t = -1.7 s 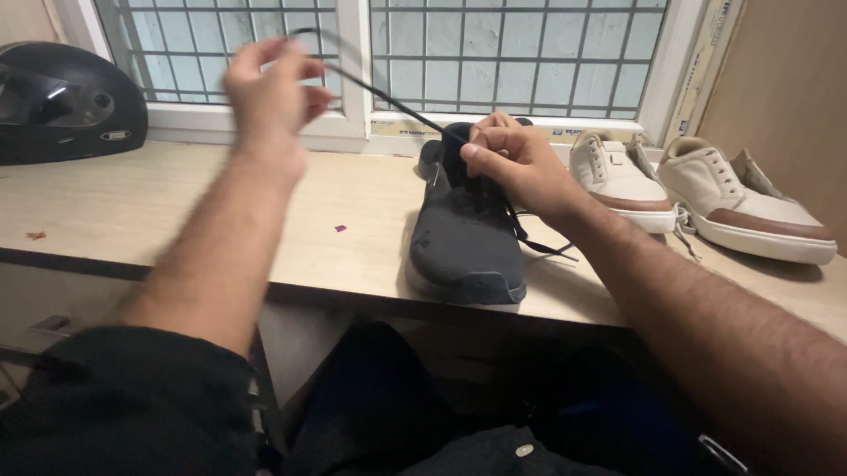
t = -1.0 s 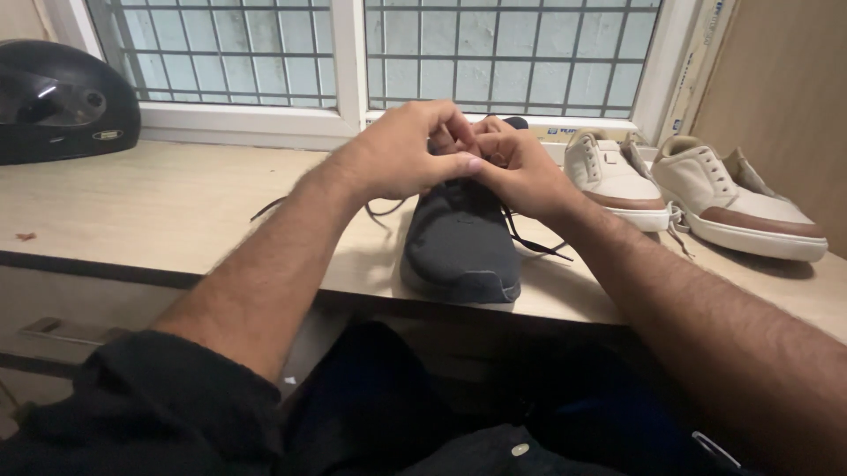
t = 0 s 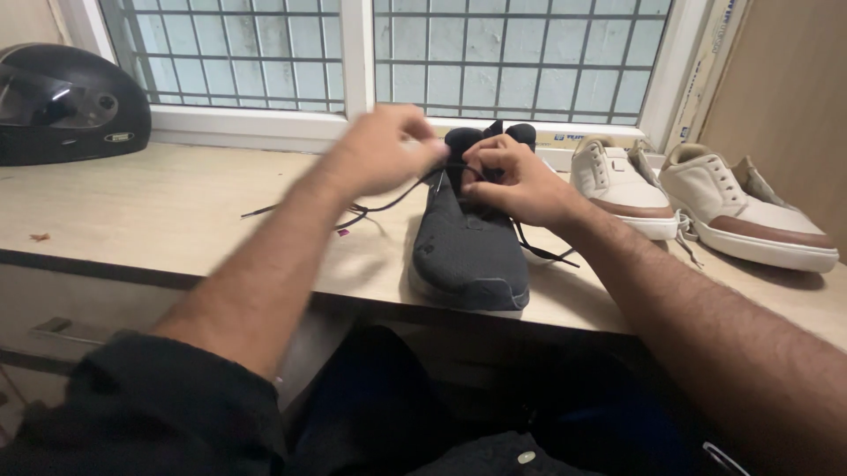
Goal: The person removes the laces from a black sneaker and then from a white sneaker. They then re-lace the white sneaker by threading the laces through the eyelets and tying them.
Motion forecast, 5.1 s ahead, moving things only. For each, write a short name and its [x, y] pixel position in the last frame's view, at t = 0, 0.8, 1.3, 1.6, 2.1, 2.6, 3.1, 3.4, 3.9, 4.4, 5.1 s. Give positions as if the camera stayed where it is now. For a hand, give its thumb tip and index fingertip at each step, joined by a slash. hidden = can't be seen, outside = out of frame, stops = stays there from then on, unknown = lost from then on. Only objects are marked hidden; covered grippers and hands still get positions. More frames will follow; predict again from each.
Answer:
black sneaker: [467, 233] [464, 228] [468, 230] [470, 230] [463, 228] [465, 230] [461, 227] [463, 227] [462, 224] [445, 194] [405, 218]
black shoelace: [397, 198] [333, 181] [382, 237] [381, 233] [273, 201] [274, 226] [329, 213] [280, 215] [315, 238] [318, 218] [391, 160]
left hand: [437, 152]/[426, 144] [349, 85]/[351, 102] [458, 179]/[450, 167] [465, 177]/[452, 182] [278, 93]/[268, 108] [472, 203]/[457, 192] [371, 108]/[367, 126] [242, 78]/[243, 99] [352, 247]/[333, 226] [350, 175]/[339, 185] [418, 72]/[418, 60]
right hand: [469, 195]/[472, 188] [479, 201]/[465, 191] [489, 194]/[473, 188] [490, 196]/[472, 188] [484, 197]/[470, 190] [482, 192]/[465, 187] [485, 195]/[466, 187] [491, 197]/[468, 189] [483, 183]/[467, 159] [482, 170]/[479, 197] [415, 105]/[385, 143]

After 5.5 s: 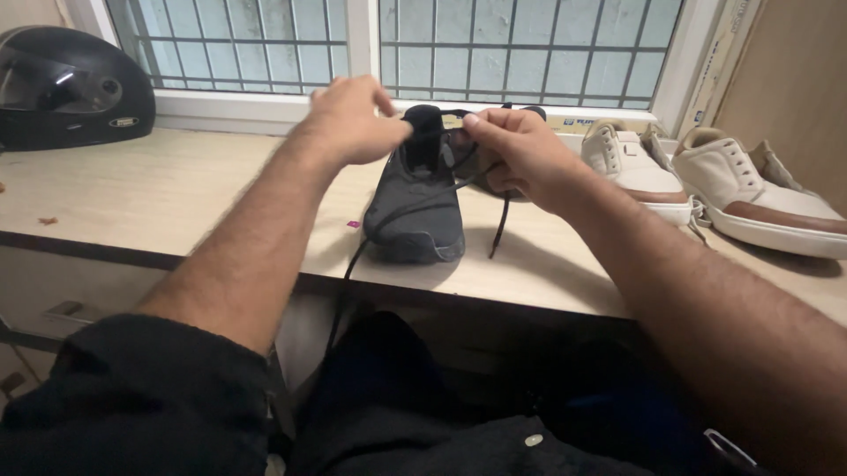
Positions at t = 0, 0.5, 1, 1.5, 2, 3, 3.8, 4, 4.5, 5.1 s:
black shoelace: [443, 132] [506, 181] [418, 146] [427, 150] [385, 99] [378, 93] [380, 93] [359, 126] [425, 146] [435, 116]
left hand: [404, 126]/[390, 108] [476, 97]/[451, 152] [399, 36]/[402, 65] [448, 97]/[409, 160] [362, 18]/[378, 43] outside/[358, 23] outside/[370, 41] outside/[338, 44] outside/[398, 41] [473, 96]/[442, 157]
right hand: [469, 117]/[463, 143] [466, 115]/[456, 137] [423, 161]/[422, 187] [447, 127]/[449, 167] [431, 163]/[431, 194] [452, 138]/[440, 164] [476, 110]/[459, 140] [464, 132]/[457, 158] [458, 146]/[410, 155] [453, 131]/[452, 159]

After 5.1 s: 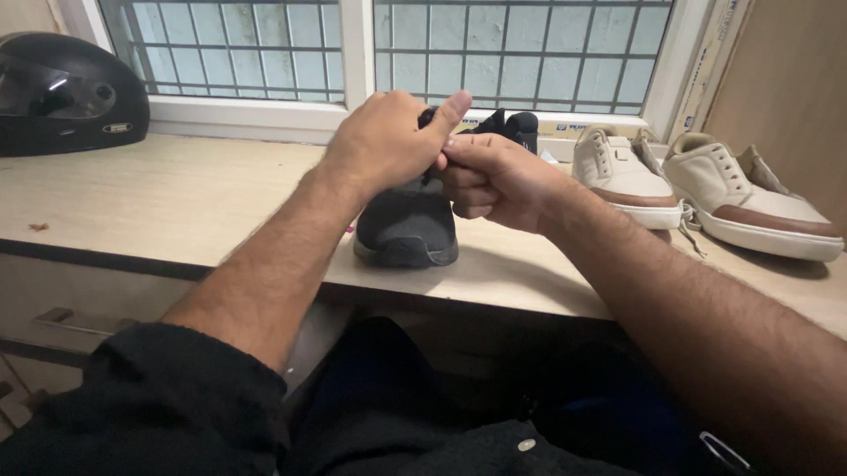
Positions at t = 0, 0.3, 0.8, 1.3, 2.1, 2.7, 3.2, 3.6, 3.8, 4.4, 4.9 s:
black sneaker: [406, 214] [406, 214] [406, 214] [409, 200] [406, 199] [348, 195] [353, 191] [350, 179] [351, 210] [351, 210] [357, 156]
black shoelace: [429, 122] [422, 105] [382, 55] [374, 146] [316, 177] [312, 140] [315, 137] [316, 135] [392, 113] [417, 227] [407, 206]
left hand: [466, 102]/[436, 162] [468, 85]/[442, 143] [426, 48]/[405, 77] [408, 182]/[368, 193] [327, 209]/[299, 211] [354, 179]/[293, 168] [356, 178]/[310, 184] [349, 158]/[311, 156] [398, 130]/[383, 116] [385, 232]/[372, 167] [372, 231]/[341, 176]
right hand: [447, 136]/[445, 164] [456, 119]/[454, 153] [440, 148]/[460, 177] [446, 167]/[460, 224] [437, 173]/[445, 217] [385, 260]/[392, 189] [369, 266]/[394, 184] [347, 247]/[381, 193] [367, 234]/[372, 199] [432, 204]/[430, 195] [409, 218]/[430, 183]

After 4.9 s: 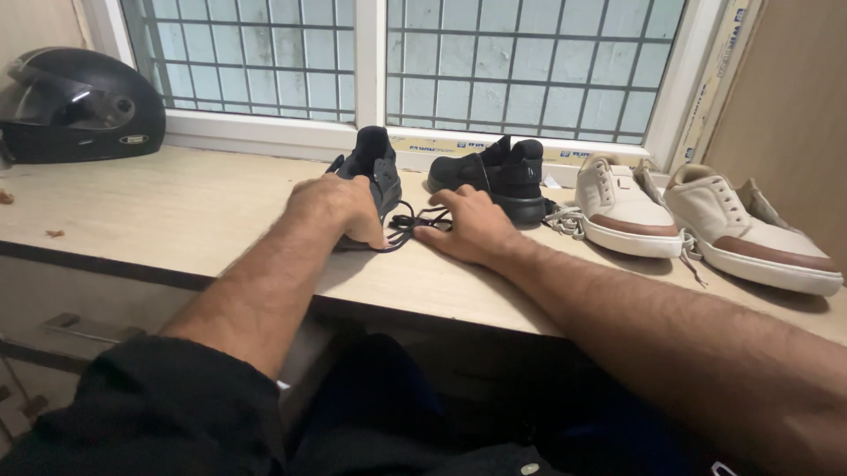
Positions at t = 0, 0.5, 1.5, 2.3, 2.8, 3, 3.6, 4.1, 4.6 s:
black sneaker: [367, 176] [365, 174] [361, 173] [350, 186] [343, 186] stops
black shoelace: [413, 225] [407, 217] [412, 217] [399, 207] stops
black sneaker: [492, 180] [492, 180] [492, 180] [492, 180] [484, 181] [487, 182] [483, 185] [474, 191] [472, 187]
left hand: [378, 249]/[350, 194] [398, 238]/[358, 185] [393, 240]/[362, 180] [459, 241]/[426, 228] [447, 236]/[401, 225] [448, 236]/[405, 220] [455, 246]/[441, 235] [455, 210]/[450, 154] [468, 252]/[472, 191]
right hand: [414, 237]/[435, 204] [411, 238]/[423, 225] [438, 217]/[449, 188] [494, 165]/[509, 131] [509, 192]/[536, 139] [507, 188]/[561, 148] [468, 208]/[523, 182] [506, 175]/[515, 187] [510, 203]/[517, 188]

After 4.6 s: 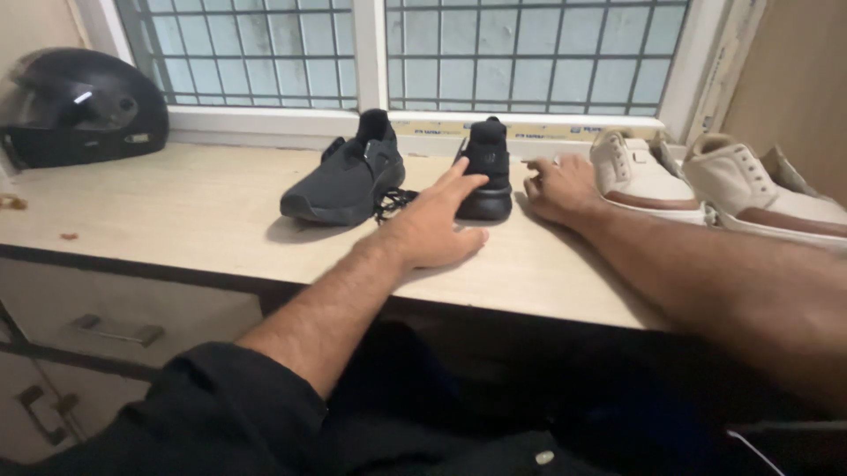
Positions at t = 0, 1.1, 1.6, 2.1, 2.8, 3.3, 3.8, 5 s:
black sneaker: [344, 177] [344, 177] [344, 177] [344, 177] [351, 175] [386, 152] [350, 168] [350, 168]
black shoelace: [393, 202] [393, 202] [393, 202] [393, 202] [393, 202] [393, 202] [437, 193] [419, 194]
black sneaker: [484, 172] [484, 172] [484, 172] [484, 172] [484, 172] [484, 172] [484, 172] [453, 115]
black shoelace: hidden [543, 207] [540, 213] [533, 209] [543, 218] [543, 218] [543, 218] [533, 179]
left hand: [481, 239]/[483, 175] [477, 238]/[479, 201] [479, 240]/[478, 205] [478, 240]/[478, 205] [344, 215]/[320, 166] [408, 189]/[392, 161] [449, 229]/[429, 196] [423, 105]/[395, 92]
right hand: [521, 186]/[528, 169] [537, 203]/[546, 195] [542, 171]/[543, 177] [524, 214]/[523, 188] [527, 189]/[523, 170] [523, 187]/[523, 178] [512, 199]/[510, 183] [559, 188]/[563, 189]

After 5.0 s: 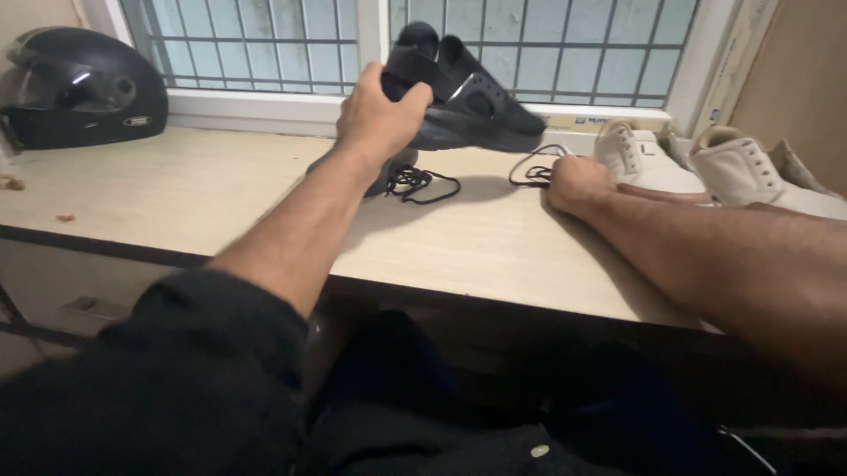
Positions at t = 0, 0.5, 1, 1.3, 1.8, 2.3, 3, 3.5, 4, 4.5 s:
black sneaker: [457, 103] [478, 152] [494, 172] [496, 173] [493, 173] [489, 171] [456, 169] [425, 172] [434, 189] [434, 189]
black shoelace: [535, 172] [585, 210] [585, 210] [585, 210] [585, 210] [585, 210] [585, 210] [585, 210] hidden hidden
white sneaker with brown trim: [647, 164] [647, 164] [647, 164] [640, 181] [650, 151] [654, 125] [528, 134] [491, 142] [494, 145] [496, 149]
left hand: [427, 93]/[398, 79] [415, 153]/[409, 136] [430, 177]/[402, 129] [434, 184]/[399, 133] [437, 197]/[401, 134] [433, 197]/[396, 133] [432, 193]/[392, 132] [434, 194]/[387, 131] [426, 142]/[412, 122] [476, 147]/[434, 161]
right hand: [559, 182]/[564, 183] [614, 104]/[598, 103] [647, 103]/[665, 80] [611, 184]/[644, 151] [638, 152]/[683, 111] [705, 108]/[718, 75] [564, 130]/[561, 142] [541, 131]/[541, 139] [529, 134]/[523, 171] [525, 132]/[530, 172]

